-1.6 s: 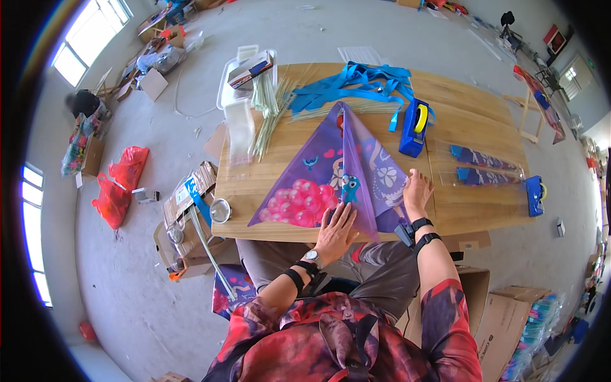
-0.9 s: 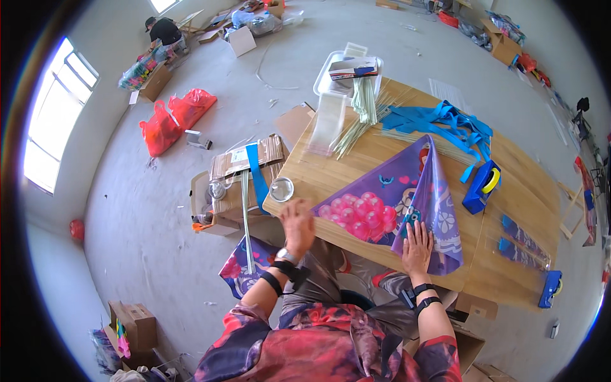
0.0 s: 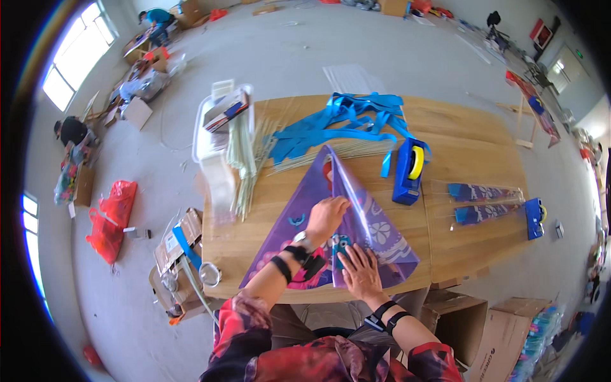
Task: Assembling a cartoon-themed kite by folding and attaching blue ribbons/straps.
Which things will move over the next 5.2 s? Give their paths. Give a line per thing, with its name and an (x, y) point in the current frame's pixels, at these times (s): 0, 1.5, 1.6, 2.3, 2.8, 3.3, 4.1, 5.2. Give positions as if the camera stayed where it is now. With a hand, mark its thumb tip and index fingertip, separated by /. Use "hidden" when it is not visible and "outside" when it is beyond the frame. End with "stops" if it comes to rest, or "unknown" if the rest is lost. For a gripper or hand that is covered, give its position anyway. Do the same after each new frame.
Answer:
purple cartoon kite: (342, 227) (328, 236) (328, 236) (328, 236) (328, 236) (328, 236) (328, 236) (335, 240)
blue ribbon strip: hidden (342, 250) (334, 253) (309, 317) (314, 332) (332, 333) (337, 319) (337, 304)
left hand: (347, 205)/(344, 204) (316, 300)/(318, 301) (315, 307)/(317, 308) (257, 361)/(255, 355) (309, 320)/(298, 294) (353, 311)/(356, 309) (335, 293)/(340, 301) (347, 293)/(343, 296)
right hand: (347, 270)/(343, 252) (341, 269)/(339, 264) (337, 278)/(326, 286) (367, 257)/(352, 257) (331, 298)/(320, 293) (354, 296)/(343, 287) (351, 292)/(338, 288) (368, 298)/(363, 285)

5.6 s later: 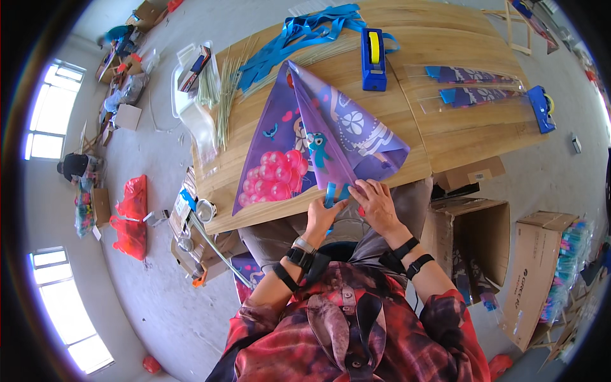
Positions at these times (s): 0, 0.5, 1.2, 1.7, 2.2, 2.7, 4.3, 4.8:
blue ribbon strip: (331, 202) (344, 202) (344, 204) (344, 205) (345, 205) (344, 206) (345, 205) (349, 207)
left hand: (343, 202)/(338, 206) (335, 215)/(338, 206) (337, 216)/(338, 208) (339, 219)/(340, 209) (339, 219)/(341, 210) (339, 219)/(340, 210) (337, 223)/(338, 217) (340, 223)/(340, 218)
right hand: (362, 201)/(353, 188) (364, 202)/(352, 187) (364, 201)/(349, 187) (364, 199)/(353, 182) (367, 198)/(356, 178) (366, 200)/(350, 184) (386, 117)/(386, 108) (383, 70)/(385, 74)

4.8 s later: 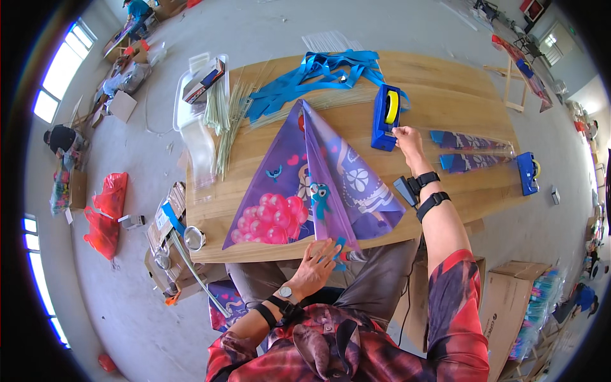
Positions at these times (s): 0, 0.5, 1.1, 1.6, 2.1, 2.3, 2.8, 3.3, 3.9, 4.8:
blue ribbon strip: (340, 256) (341, 256) (339, 254) (341, 253) (341, 254) (340, 254) (341, 256) (343, 249) (344, 249) (285, 299)
left hand: (329, 270)/(330, 266) (330, 269)/(332, 263) (329, 268)/(330, 263) (331, 268)/(333, 261) (330, 268)/(335, 259) (330, 267)/(333, 262) (330, 266)/(333, 261) (333, 264)/(337, 253) (335, 262)/(336, 252) (269, 254)/(282, 252)
right hand: (391, 127)/(392, 132) (394, 127)/(396, 131) (385, 153)/(386, 158) (360, 232)/(348, 234) (356, 237)/(345, 238) (355, 237)/(344, 237) (354, 236)/(344, 236) (354, 236)/(345, 236) (345, 228)/(358, 224) (269, 239)/(273, 237)

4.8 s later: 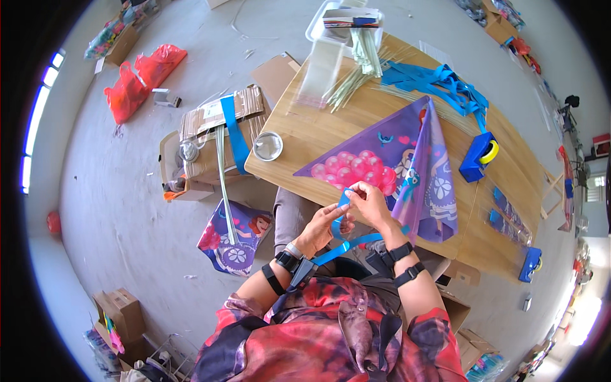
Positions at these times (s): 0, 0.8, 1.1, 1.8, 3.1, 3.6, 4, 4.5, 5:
blue ribbon strip: (327, 256) (329, 258) (329, 258) (320, 262) (296, 270) stops
left hand: (343, 206)/(352, 211) (318, 197)/(318, 205) (319, 184)/(318, 191) (317, 188)/(315, 193) (308, 185)/(306, 192) (304, 185)/(304, 194) stops
right hand: (346, 192)/(347, 192) (319, 177)/(323, 173) (319, 176)/(323, 168) (324, 169)/(322, 167) (459, 208)/(456, 203) (464, 204)/(460, 200) (482, 178)/(481, 176) (477, 166)/(475, 170) (478, 171)/(476, 174)

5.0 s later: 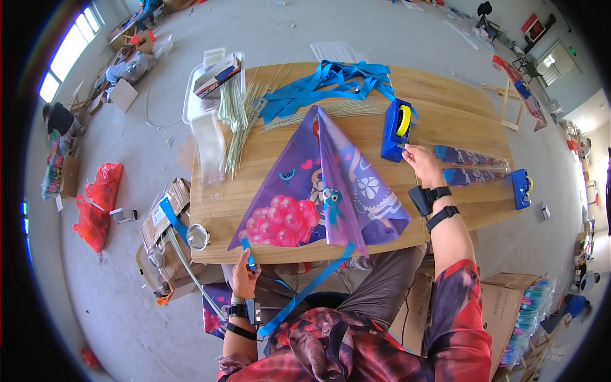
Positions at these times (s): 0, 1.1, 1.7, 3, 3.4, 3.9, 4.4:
blue ribbon strip: (277, 320) (297, 307) (298, 306) (300, 302) (300, 303) (299, 303) (278, 318)
left hand: (246, 250)/(250, 255) (256, 245)/(260, 251) (258, 244)/(263, 250) (255, 240)/(258, 242) (257, 238)/(258, 240) (257, 238)/(256, 240) (244, 267)/(248, 265)
right hand: (407, 143)/(407, 147) (257, 226)/(253, 235) (261, 225)/(256, 232) (261, 228)/(259, 232) (261, 228)/(258, 232) (253, 230)/(261, 219) (266, 244)/(270, 241)

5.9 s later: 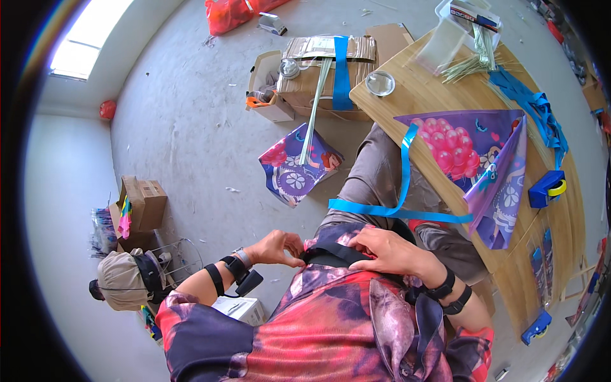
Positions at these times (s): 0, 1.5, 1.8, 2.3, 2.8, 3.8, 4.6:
left hand: (301, 265)/(302, 253) (345, 259)/(348, 236) (347, 253)/(352, 226) (347, 258)/(365, 241) (368, 242)/(376, 229) (359, 247)/(370, 230) (341, 252)/(355, 239)
right hand: (353, 267)/(353, 247) (381, 269)/(381, 251) (365, 257)/(372, 240) (391, 280)/(399, 264) (375, 276)/(386, 256) (407, 275)/(415, 258) (401, 286)/(403, 261)

